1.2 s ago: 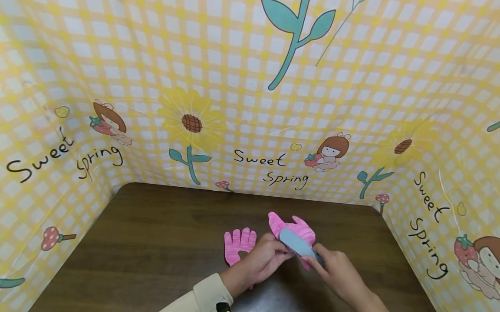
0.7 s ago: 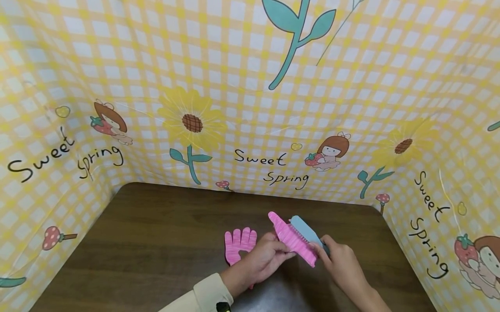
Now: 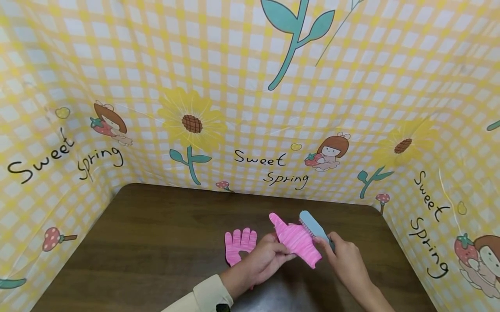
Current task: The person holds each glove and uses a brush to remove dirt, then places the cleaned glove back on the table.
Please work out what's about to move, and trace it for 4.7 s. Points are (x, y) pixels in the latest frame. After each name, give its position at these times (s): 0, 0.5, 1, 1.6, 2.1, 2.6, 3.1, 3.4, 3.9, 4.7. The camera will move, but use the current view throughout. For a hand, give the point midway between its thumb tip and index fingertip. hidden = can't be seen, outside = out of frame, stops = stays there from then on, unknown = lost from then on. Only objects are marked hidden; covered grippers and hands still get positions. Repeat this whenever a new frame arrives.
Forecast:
light blue brush: (318, 231) (303, 241) (311, 232) (322, 226) (306, 238) (314, 233) (327, 228) (306, 247) (314, 235) (302, 248)
right hand: (311, 240) (299, 252) (306, 243) (313, 237) (302, 248) (308, 242) (317, 237) (304, 255) (309, 246) (301, 257)

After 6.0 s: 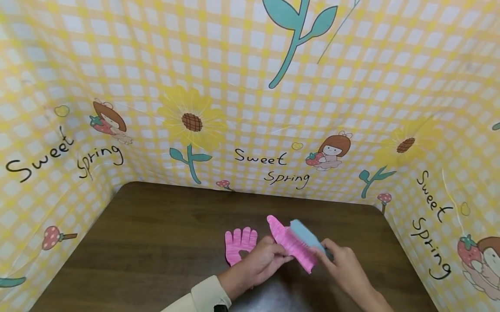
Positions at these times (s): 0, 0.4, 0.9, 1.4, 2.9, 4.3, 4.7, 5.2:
light blue brush: (311, 239) (305, 242) (314, 235) (324, 228) (320, 230) (316, 231) (319, 231) (303, 241)
right hand: (306, 250) (303, 252) (308, 245) (314, 237) (312, 238) (308, 241) (310, 242) (299, 250)

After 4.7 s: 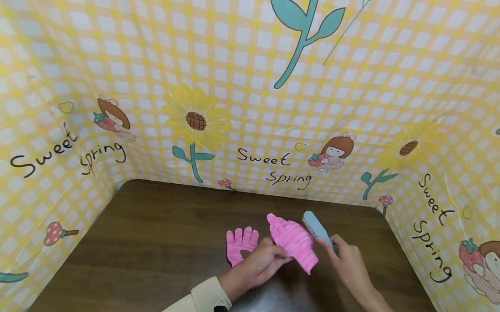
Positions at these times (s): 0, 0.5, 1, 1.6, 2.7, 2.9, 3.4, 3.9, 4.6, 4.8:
light blue brush: (321, 232) (305, 242) (312, 235) (314, 236) (318, 232) (322, 232) (302, 246) (311, 237) (325, 234) (306, 246)
right hand: (312, 243) (301, 251) (306, 243) (307, 247) (311, 242) (314, 241) (298, 255) (306, 247) (316, 244) (304, 254)

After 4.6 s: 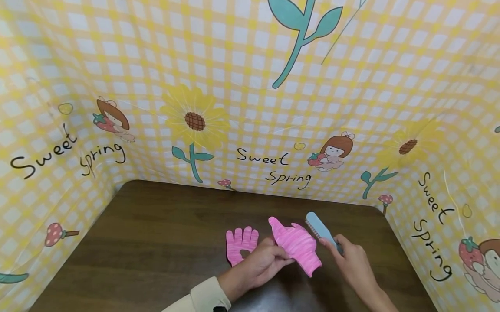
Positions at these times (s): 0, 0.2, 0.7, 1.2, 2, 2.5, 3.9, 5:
pink knitted glove: (297, 243) (293, 240) (293, 244) (295, 244) (291, 243) (295, 244) (287, 260) (287, 261)
light blue brush: (324, 233) (305, 246) (310, 235) (317, 233) (308, 238) (316, 232) (325, 241) (326, 242)
right hand: (316, 243) (303, 254) (305, 247) (311, 242) (303, 249) (308, 242) (318, 249) (318, 250)

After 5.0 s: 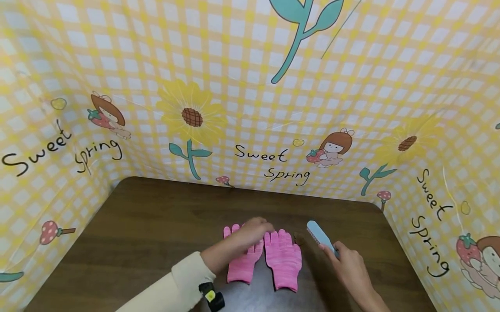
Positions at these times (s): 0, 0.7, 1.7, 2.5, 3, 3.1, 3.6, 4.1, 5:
pink knitted glove: (242, 258) (244, 252) (247, 252) (251, 249) (255, 236) (260, 234) (284, 231) (294, 230) (294, 231)
light blue brush: (324, 239) (322, 240) (324, 243) (322, 242) (318, 238) (316, 237) (310, 230) (300, 233) (316, 232)
right hand: (316, 247) (316, 248) (317, 252) (316, 251) (311, 247) (310, 246) (302, 238) (294, 241) (307, 240)

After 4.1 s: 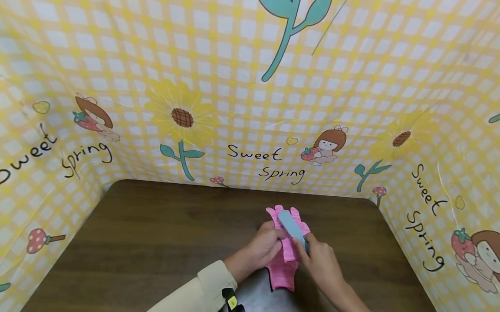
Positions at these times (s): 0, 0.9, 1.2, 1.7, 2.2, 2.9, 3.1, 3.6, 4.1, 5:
light blue brush: (295, 232) (311, 231) (293, 233) (301, 229) (309, 224) (296, 230) (299, 229) (302, 225) (296, 228) (303, 225)
left hand: (280, 227) (277, 229) (280, 228) (278, 230) (276, 230) (271, 225) (272, 226) (273, 227) (269, 224) (273, 229)
right hand: (290, 241) (303, 239) (288, 243) (294, 238) (301, 232) (290, 240) (292, 238) (295, 234) (289, 237) (295, 233)

